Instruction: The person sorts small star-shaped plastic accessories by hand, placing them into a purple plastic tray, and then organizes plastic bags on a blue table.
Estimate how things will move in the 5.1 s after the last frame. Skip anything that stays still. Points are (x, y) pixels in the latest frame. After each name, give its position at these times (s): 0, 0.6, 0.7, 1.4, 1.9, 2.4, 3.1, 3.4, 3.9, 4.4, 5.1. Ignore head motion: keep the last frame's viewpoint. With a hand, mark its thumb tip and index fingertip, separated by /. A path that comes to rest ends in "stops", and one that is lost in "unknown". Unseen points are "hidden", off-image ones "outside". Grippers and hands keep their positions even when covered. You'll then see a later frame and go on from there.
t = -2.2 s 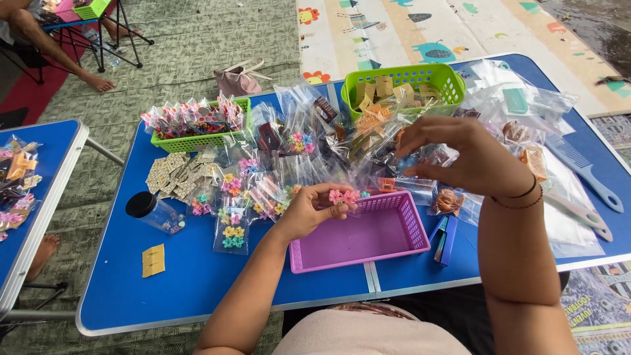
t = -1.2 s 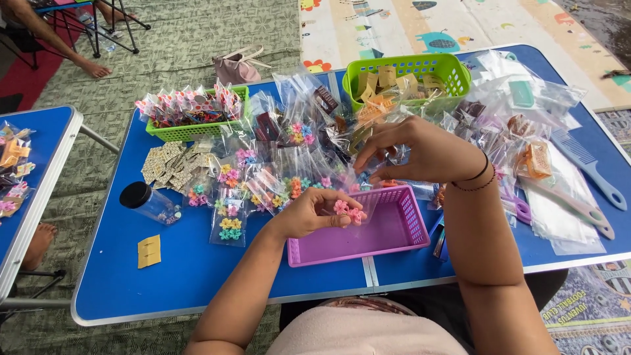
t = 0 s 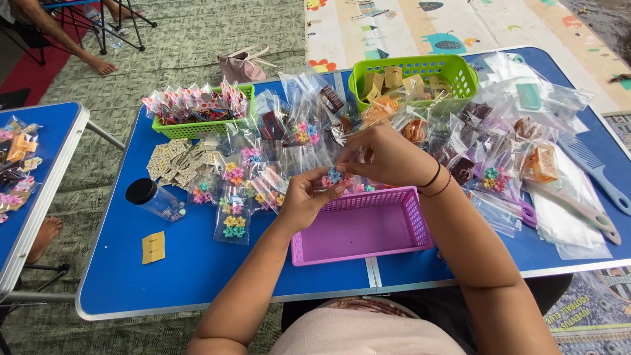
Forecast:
clear bag of pink and blue flower clips: (336, 179) (333, 176) (339, 163) (331, 189) stops
purple plastic tray: (361, 227) (361, 227) (361, 227) (361, 227) (361, 227) (361, 227) (347, 218) (348, 217) (347, 217) (346, 217) (360, 214)
left hand: (345, 188)/(342, 175) (339, 186)/(337, 168) (335, 181)/(333, 156) (294, 160)/(299, 153) (327, 177)/(330, 163) (334, 185)/(336, 172) (327, 186)/(334, 177) (316, 172)/(320, 162) (296, 175)/(270, 151) (302, 172)/(280, 149) (299, 199)/(287, 176)
right hand: (337, 171)/(336, 167) (341, 160)/(338, 160) (355, 145)/(350, 145) (338, 187)/(333, 190) (346, 189)/(339, 184) (392, 283)/(389, 249) (377, 247)/(370, 243) (377, 244)/(371, 241) (374, 243)/(372, 236) (374, 245)/(373, 236) (395, 245)/(397, 238)

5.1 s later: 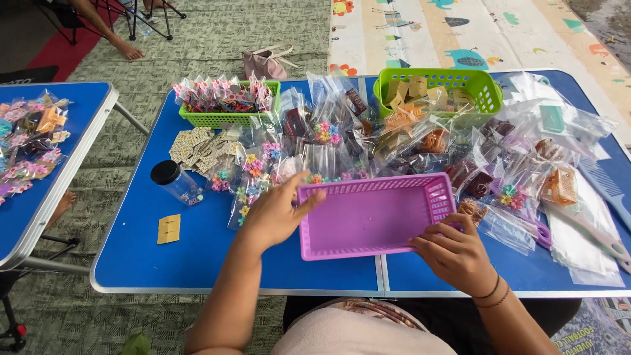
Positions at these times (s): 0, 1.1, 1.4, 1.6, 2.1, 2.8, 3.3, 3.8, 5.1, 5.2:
purple plastic tray: (376, 215) (124, 168) (143, 167) (143, 167) (151, 168) stops
clear jar with black lid: (177, 183) (177, 183) (177, 183) (177, 183) (177, 183) (211, 185) (176, 184) (183, 177) stops
left hand: (322, 192)/(308, 171) (79, 200)/(86, 200) (119, 198)/(119, 212) (127, 194)/(113, 211) (120, 193)/(116, 204) (224, 196)/(204, 176) (193, 188)/(163, 185) (190, 194)/(164, 191) (200, 165)/(187, 156) (241, 165)/(237, 154)
right hand: (409, 248)/(411, 242) (441, 243)/(439, 223) (432, 245)/(428, 222) (435, 248)/(428, 225) (453, 243)/(446, 223) (457, 245)/(450, 226) (451, 245)/(444, 226) (449, 246)/(443, 230) (446, 242)/(439, 226) (437, 239)/(431, 223)

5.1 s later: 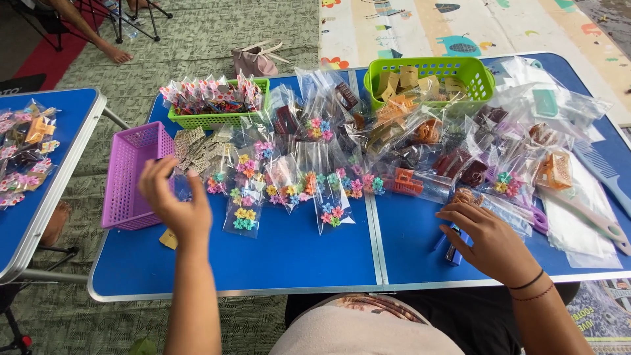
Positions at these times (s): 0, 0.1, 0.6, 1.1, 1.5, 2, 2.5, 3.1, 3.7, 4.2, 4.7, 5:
bagged round brown claw clip: (468, 198) (468, 198) (468, 198) (468, 198) (468, 198) (468, 198) (489, 184) (499, 195) (467, 199) stops
left hand: (189, 169)/(176, 160) (231, 167)/(226, 156) (372, 227)/(380, 217) (352, 209)/(363, 200) (356, 209)/(363, 200) (356, 205)/(362, 197) (347, 191)/(354, 182) (349, 194)/(356, 183) (351, 192)/(356, 182) (344, 187)/(350, 176) (295, 198)/(297, 185) (223, 200)/(219, 193)
right hand: (442, 232)/(435, 216) (434, 230)/(426, 214) (479, 155)/(475, 145) (545, 224)/(548, 211) (513, 208)/(523, 202) (510, 211)/(521, 218) (521, 178)/(524, 175) (558, 173)/(560, 177) (521, 185)/(541, 178) (531, 216)/(542, 218) (537, 175)/(557, 173) (544, 215)/(549, 202)

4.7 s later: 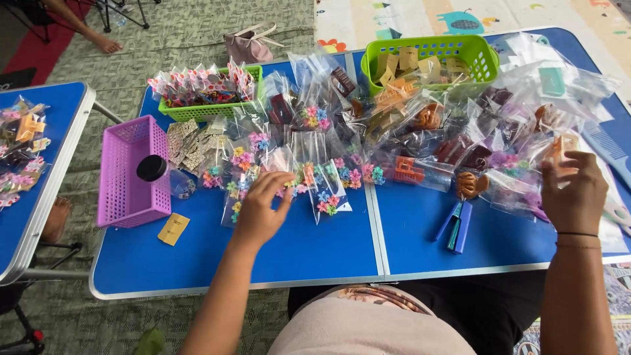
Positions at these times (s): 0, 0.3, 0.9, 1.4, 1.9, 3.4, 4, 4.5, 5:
stack of small printed cards: hidden hidden hidden hidden hidden hidden (244, 149) (245, 151) (227, 115)
left hand: (293, 191)/(295, 177) (219, 195)/(215, 188) (251, 192)/(215, 176) (255, 150)/(220, 114) (234, 152)/(199, 113) (241, 153)/(241, 143) (251, 161)/(239, 143) (251, 165)/(242, 150) (236, 128)/(217, 114)
right hand: (545, 160)/(567, 156) (551, 200)/(557, 186) (527, 213)/(547, 178) (521, 218)/(544, 184) (521, 219)/(542, 184) (520, 219)/(538, 182) (520, 218)/(537, 182) (522, 219)/(538, 182) (557, 213)/(574, 172)

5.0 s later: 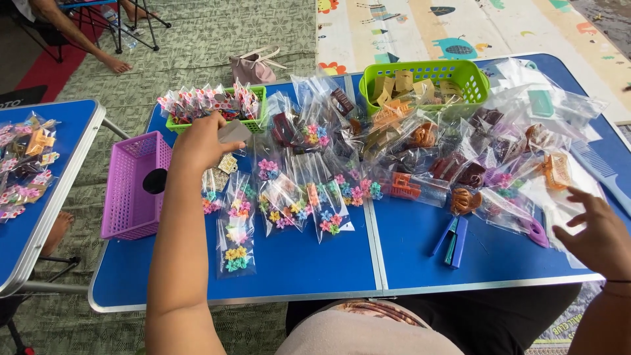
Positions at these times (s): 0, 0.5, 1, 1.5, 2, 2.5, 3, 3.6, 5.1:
stack of small printed cards: (234, 132) (328, 201) (391, 265) (396, 266) (400, 258) (395, 258) (395, 258) (386, 260) (402, 266)
left hand: (242, 145)/(225, 131) (327, 207)/(323, 194) (400, 278)/(391, 253) (386, 275)/(391, 252) (397, 279)/(397, 235) (404, 259)/(408, 238) (395, 256)/(398, 230) (389, 252)/(386, 225) (398, 297)/(402, 224)
right hand: (552, 229)/(565, 189) (465, 231)/(468, 202) (398, 276)/(394, 257) (392, 283)/(392, 251) (401, 273)/(399, 252) (395, 270)/(391, 245) (391, 273)/(389, 239) (385, 271)/(380, 248) (410, 266)/(398, 237)

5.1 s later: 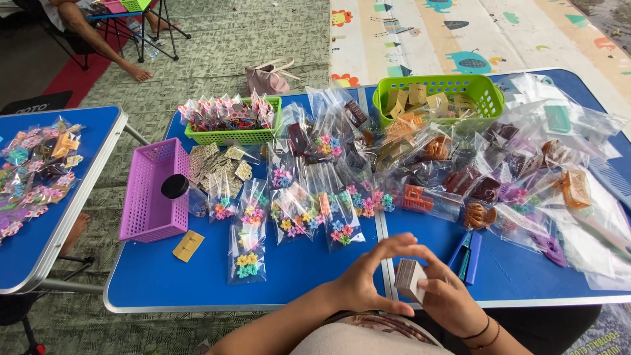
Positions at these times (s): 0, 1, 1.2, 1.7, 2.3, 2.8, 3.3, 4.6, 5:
stack of small printed cards: (410, 279) (407, 290) (408, 289) (407, 294) (409, 306) (404, 296) (403, 277) (383, 284) (401, 278)
left hand: (405, 311)/(411, 237) (409, 301)/(417, 276) (410, 298)/(417, 276) (411, 307)/(413, 283) (403, 307)/(415, 303) (397, 302)/(413, 294) (393, 288)/(405, 263) (399, 302)/(394, 295) (399, 298)/(403, 267)
right hand: (419, 280)/(407, 250) (408, 289)/(388, 247) (405, 289)/(387, 247) (404, 294)/(388, 256) (398, 326)/(378, 261) (409, 293)/(397, 262) (401, 288)/(398, 269) (398, 309)/(384, 284) (400, 302)/(395, 258)

